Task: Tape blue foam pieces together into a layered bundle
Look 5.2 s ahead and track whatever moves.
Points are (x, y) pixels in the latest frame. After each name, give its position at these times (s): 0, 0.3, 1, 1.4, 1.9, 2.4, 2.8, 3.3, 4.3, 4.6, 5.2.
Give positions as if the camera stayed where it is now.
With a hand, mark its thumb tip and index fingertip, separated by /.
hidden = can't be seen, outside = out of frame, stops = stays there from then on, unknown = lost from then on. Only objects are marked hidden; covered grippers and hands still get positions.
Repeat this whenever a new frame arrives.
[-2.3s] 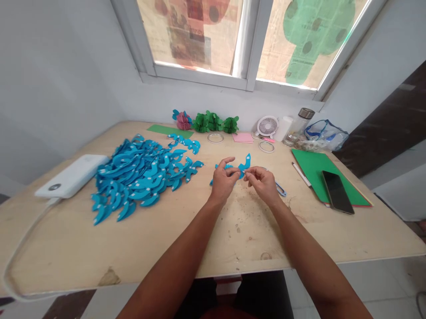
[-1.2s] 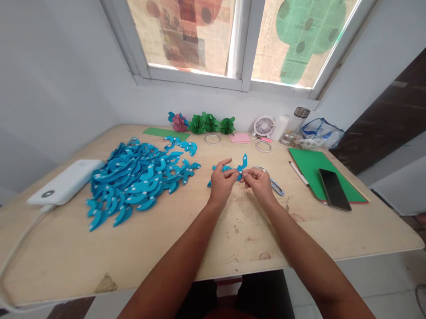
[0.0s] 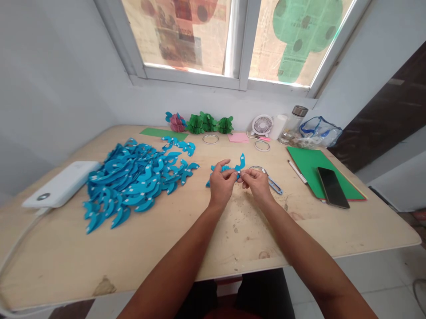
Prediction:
blue foam crescent chain: (240, 167) (239, 167) (242, 166) (243, 166) (254, 174) (251, 173) (237, 164) (244, 164) (246, 163) stops
left hand: (237, 173)/(231, 163) (235, 174)/(229, 162) (239, 175)/(232, 163) (240, 174)/(232, 162) (249, 182)/(247, 169) (246, 179)/(241, 166) (234, 172)/(222, 159) (239, 172)/(237, 172) (244, 174)/(243, 176) stops
right hand: (240, 172)/(239, 175) (240, 174)/(237, 175) (241, 173)/(241, 176) (247, 169)/(245, 173) (248, 169)/(248, 168) (247, 170)/(249, 171) (244, 173)/(244, 175) stops

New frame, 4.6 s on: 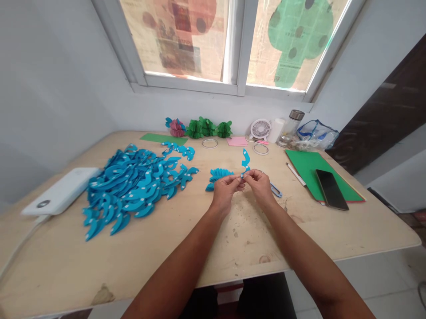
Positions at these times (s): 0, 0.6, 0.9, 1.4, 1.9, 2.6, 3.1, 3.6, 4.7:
blue foam crescent chain: (246, 166) (246, 165) (246, 166) (245, 166) (244, 165) (240, 163) (243, 166) (243, 166) (234, 178)
left hand: (243, 177)/(243, 178) (243, 178)/(244, 179) (243, 179)/(244, 179) (242, 178)/(243, 180) (238, 179)/(240, 179) (237, 176)/(238, 177) (240, 176)/(239, 180) (240, 176)/(239, 179) (236, 175)/(233, 173)
right hand: (244, 175)/(244, 178) (243, 176)/(244, 179) (244, 177)/(244, 179) (244, 177)/(243, 180) (245, 177)/(240, 180) (256, 170)/(253, 170) (246, 173)/(245, 178) (245, 173)/(244, 179) (243, 176)/(244, 185)

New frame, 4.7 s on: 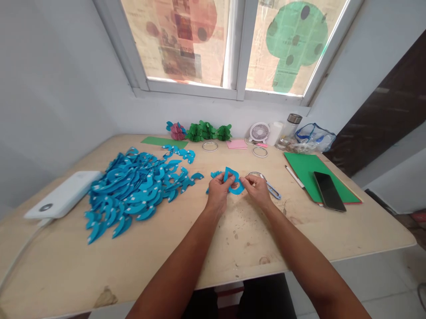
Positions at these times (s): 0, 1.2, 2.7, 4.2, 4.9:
blue foam crescent chain: (234, 181) (239, 187) stops
blue utility knife: (273, 191) (262, 179) (260, 175) (269, 184) (269, 184)
left hand: (236, 177)/(233, 176) (241, 182)/(238, 183) (244, 183)/(239, 179) (243, 183)/(239, 178) (244, 182)/(242, 180)
right hand: (243, 179)/(243, 187) (264, 175)/(263, 177) (265, 172)/(263, 175) (247, 176)/(247, 179) (243, 180)/(242, 183)

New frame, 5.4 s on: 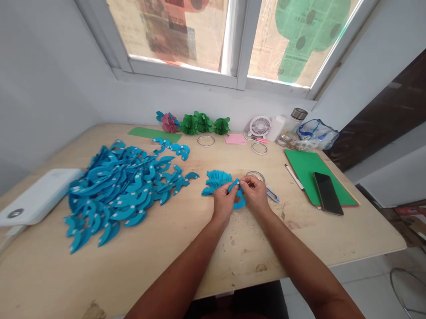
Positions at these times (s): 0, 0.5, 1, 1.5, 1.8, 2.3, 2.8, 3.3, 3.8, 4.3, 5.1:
blue utility knife: (272, 195) (272, 195) (272, 195) (272, 195) (272, 195) (272, 195) (272, 195) (272, 195) (260, 183) stops
right hand: (241, 183)/(240, 185) (242, 183)/(241, 184) (240, 183)/(238, 185) (241, 185)/(237, 184) (245, 182)/(241, 181) (244, 182)/(243, 183) (243, 182)/(243, 183) (265, 171)/(261, 171) (262, 179)/(259, 178) (260, 178)/(259, 180) (263, 175)/(261, 177)

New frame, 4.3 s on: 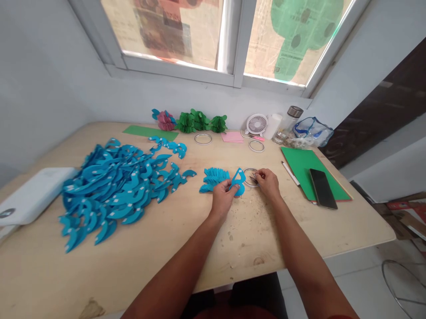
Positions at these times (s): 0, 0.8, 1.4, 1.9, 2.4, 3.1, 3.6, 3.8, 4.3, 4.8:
blue foam crescent chain: (238, 182) (238, 182) (236, 181) (227, 175) (230, 173) (231, 173) (230, 174) (230, 174) (230, 174) (226, 173)
blue utility knife: (257, 179) (257, 178) (268, 192) stops
left hand: (240, 185)/(239, 187) (240, 185)/(239, 185) (238, 184)/(237, 184) (230, 179)/(228, 180) (236, 180)/(234, 180) (237, 182)/(235, 182) (237, 181)/(235, 182) (236, 180)/(235, 181) (237, 180)/(235, 181) (234, 179)/(232, 180)
right hand: (257, 175)/(256, 177) (260, 172)/(258, 174) (260, 170)/(258, 171) (238, 181)/(234, 181) (239, 179)/(235, 181) (241, 178)/(239, 181) (241, 179)/(236, 180) (241, 178)/(236, 179) (241, 178)/(236, 179) (238, 180)/(232, 178)

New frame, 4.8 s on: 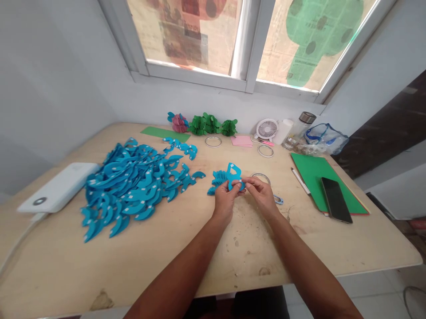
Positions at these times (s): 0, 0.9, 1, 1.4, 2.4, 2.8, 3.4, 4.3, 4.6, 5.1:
blue foam crescent chain: (235, 177) (232, 176) (232, 176) (233, 179) (232, 181) (231, 181) (231, 181) (231, 180) (234, 180) (244, 180)
right hand: (246, 184)/(241, 182) (246, 185)/(239, 181) (247, 185)/(240, 181) (248, 184)/(241, 180) (246, 185)/(240, 180) (245, 186)/(239, 180) (244, 187)/(238, 179) (245, 188)/(238, 181) (251, 183)/(246, 177) (251, 181)/(251, 186)

